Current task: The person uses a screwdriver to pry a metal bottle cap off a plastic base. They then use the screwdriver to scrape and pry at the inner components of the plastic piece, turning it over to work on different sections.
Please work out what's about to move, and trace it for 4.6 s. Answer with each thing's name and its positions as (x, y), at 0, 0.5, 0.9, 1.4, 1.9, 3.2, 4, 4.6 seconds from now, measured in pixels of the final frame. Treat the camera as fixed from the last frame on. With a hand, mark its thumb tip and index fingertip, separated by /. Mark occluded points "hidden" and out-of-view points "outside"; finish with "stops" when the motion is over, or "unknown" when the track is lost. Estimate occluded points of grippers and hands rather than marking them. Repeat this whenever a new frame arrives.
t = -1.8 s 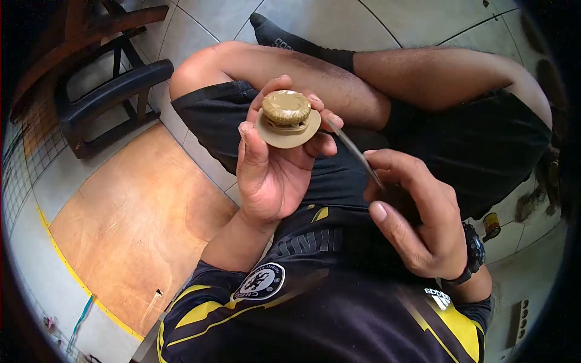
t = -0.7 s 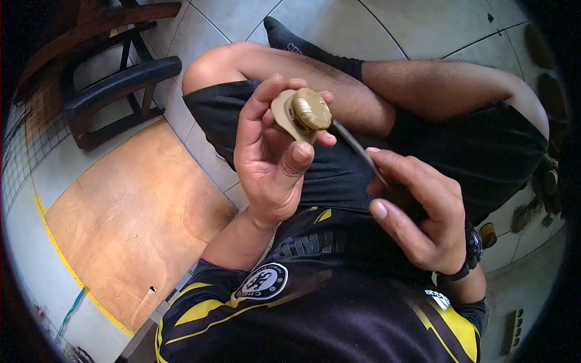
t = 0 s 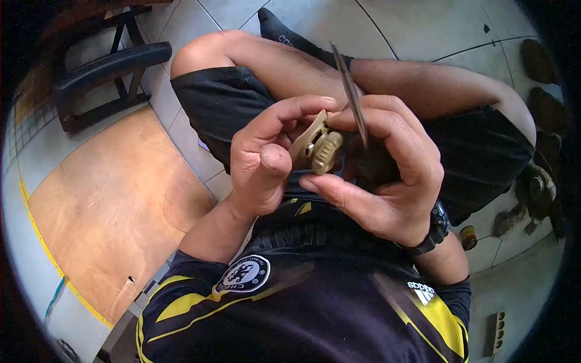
tan plastic dial with ridged cap: (317, 146) (328, 149) (334, 154) (336, 151) (336, 154) (341, 157) (334, 163) (329, 157)
flathead screwdriver: (363, 136) (377, 137) (390, 144) (401, 149) (403, 153) (394, 151) (387, 152) (382, 153)
left hand: (275, 164)/(321, 96) (266, 154)/(334, 105) (277, 160)/(345, 109) (283, 156)/(338, 100) (282, 152)/(340, 106) (304, 172)/(345, 114) (300, 192)/(332, 119) (297, 190)/(339, 106)
right hand: (316, 187)/(341, 117) (323, 182)/(349, 124) (331, 174)/(355, 129) (329, 183)/(366, 130) (333, 181)/(363, 134) (335, 176)/(359, 137) (325, 182)/(350, 136) (320, 190)/(348, 118)

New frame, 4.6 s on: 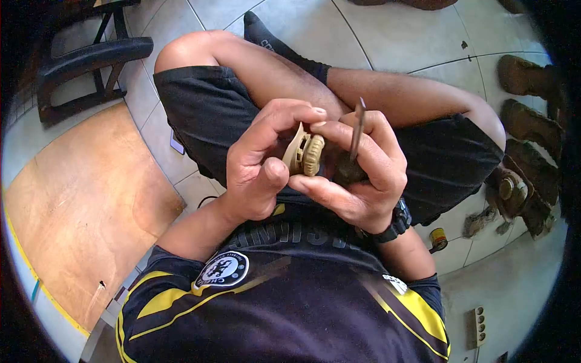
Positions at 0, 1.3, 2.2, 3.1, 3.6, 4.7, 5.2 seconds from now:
tan plastic dial with ridged cap: (305, 152) (285, 167) (300, 185) (316, 205) (305, 199) (319, 208) (321, 204)
flathead screwdriver: (354, 150) (335, 174) (328, 183) (435, 190) (415, 203) (446, 163) (442, 180)
left hand: (278, 179)/(316, 107) (276, 128)/(312, 160) (313, 153)/(318, 179) (328, 179)/(329, 203) (317, 172)/(318, 202) (342, 149)/(343, 221) (334, 162)/(339, 204)
right hand: (295, 185)/(324, 117) (357, 185)/(347, 169) (350, 191)/(353, 182) (358, 207)/(363, 205) (342, 208)/(349, 205) (341, 228)/(365, 191) (337, 211)/(366, 198)

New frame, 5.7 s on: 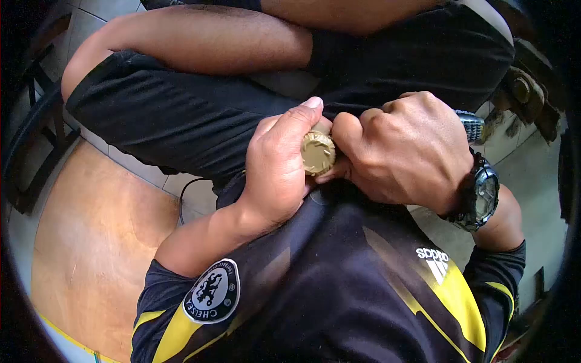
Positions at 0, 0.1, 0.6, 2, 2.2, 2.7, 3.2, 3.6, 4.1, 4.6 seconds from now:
tan plastic dial with ridged cap: (317, 152) (316, 144) (322, 114) (436, 123) (383, 149) (322, 177) (325, 181) (304, 161) (277, 75) (219, 37)
flathead screwdriver: (468, 126) (468, 120) (462, 98) (493, 84) (475, 93) (469, 131) (459, 128) (425, 130) (417, 96) (379, 117)
left hand: (305, 93)/(334, 136) (304, 89)/(332, 130) (301, 74)/(328, 97) (446, 77)/(438, 126) (385, 103)/(386, 130) (331, 126)/(342, 148) (326, 116)/(338, 161) (223, 32)/(342, 128) (174, 24)/(275, 43) (112, 68)/outside
right hand: (336, 154)/(372, 136) (335, 147)/(370, 131) (346, 117)/(368, 103) (438, 114)/(449, 108) (406, 131)/(415, 122) (367, 161)/(382, 152) (356, 161)/(377, 150) (407, 146)/(438, 119) (400, 75)/(360, 38) (385, 117)/(357, 88)

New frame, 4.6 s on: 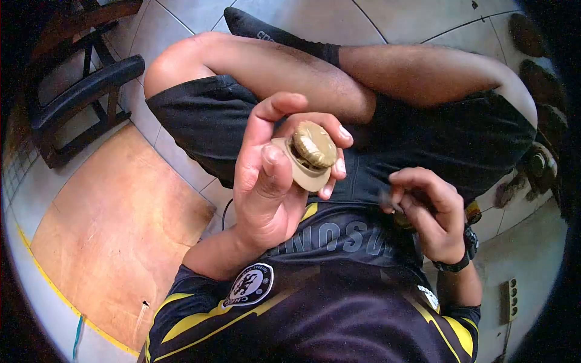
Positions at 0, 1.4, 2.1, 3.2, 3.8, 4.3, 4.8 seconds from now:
tan plastic dial with ridged cap: (309, 152) (340, 143) (340, 157) (317, 161) (321, 163) (303, 160) (320, 170)
flathead screwdriver: (402, 203) (376, 180) (366, 186) (362, 190) (341, 180) (370, 181) (346, 185)
left hand: (231, 157)/(304, 100) (382, 233)/(348, 92) (386, 198)/(350, 121) (367, 220)/(324, 114) (369, 194)/(328, 131) (350, 213)/(295, 106) (363, 212)/(326, 142)
right hand: (407, 204)/(391, 178) (409, 192)/(389, 162) (407, 215)/(385, 173) (399, 212)/(376, 176) (394, 207)/(367, 171) (390, 199)/(369, 163) (391, 208)/(364, 172)

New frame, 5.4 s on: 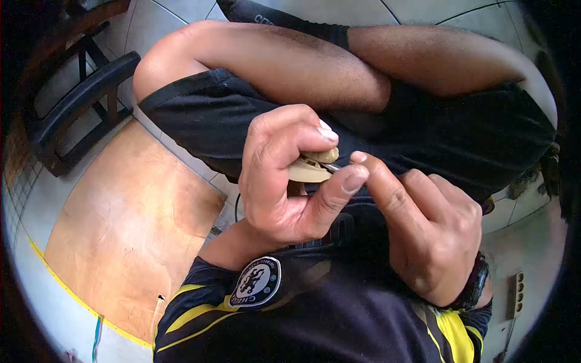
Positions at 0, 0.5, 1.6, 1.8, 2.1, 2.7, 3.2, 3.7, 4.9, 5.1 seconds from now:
tan plastic dial with ridged cap: (313, 164) (304, 165) (281, 108) (257, 94) (272, 91) (277, 75) (253, 97) (263, 90) (225, 89) (220, 88)
flathead screwdriver: (334, 169) (320, 170) (304, 143) (290, 136) (293, 132) (287, 144) (244, 174) (279, 180) (254, 174) (263, 126)
left hand: (365, 175)/(329, 138) (351, 178)/(313, 138) (233, 69)/(290, 75) (223, 59)/(274, 67) (248, 58)/(289, 62) (256, 48)/(291, 55) (237, 70)/(263, 80) (223, 53)/(272, 51) (208, 56)/(233, 64) (207, 58)/(228, 64)
right hand: (399, 200)/(367, 157) (379, 204)/(354, 161) (320, 217)/(314, 148) (310, 216)/(291, 140) (301, 196)/(298, 125) (275, 175)/(293, 105) (229, 195)/(261, 129) (274, 196)/(275, 125) (251, 198)/(259, 137) (258, 195)/(259, 135)

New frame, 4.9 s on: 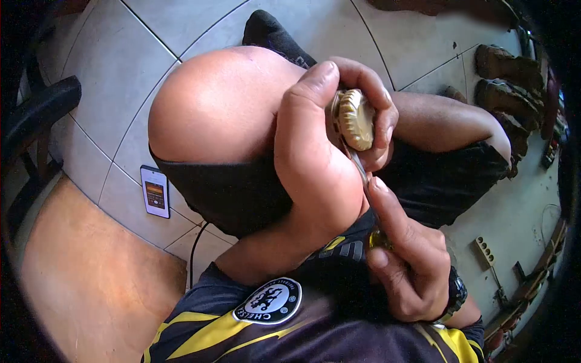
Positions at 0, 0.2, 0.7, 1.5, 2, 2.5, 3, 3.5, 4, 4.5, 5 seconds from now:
tan plastic dial with ridged cap: (351, 119) (334, 116) (323, 102) (296, 100) (300, 95) (359, 121) (422, 114) (441, 127) (474, 120) (464, 117) (466, 111)
flathead screwdriver: (374, 227) (350, 169) (334, 153) (330, 156) (326, 202) (383, 218) (470, 193) (465, 118) (482, 103) (472, 109) (474, 105)
left hand: (310, 61)/(376, 88) (298, 64)/(353, 84) (289, 58)/(339, 67) (229, 55)/(304, 57) (266, 50)/(304, 68) (313, 68)/(376, 71) (365, 68)/(431, 71) (440, 76)/(430, 71) (498, 152)/(455, 79) (486, 130)/(442, 89) (489, 124)/(445, 76)
right hand: (374, 255)/(366, 182) (368, 249)/(357, 180) (351, 239)/(346, 159) (347, 234)/(336, 165) (328, 227)/(314, 153) (382, 245)/(371, 168) (450, 222)/(460, 156) (443, 154)/(458, 99) (470, 153)/(465, 95) (460, 142)/(467, 99) (461, 132)/(463, 92)

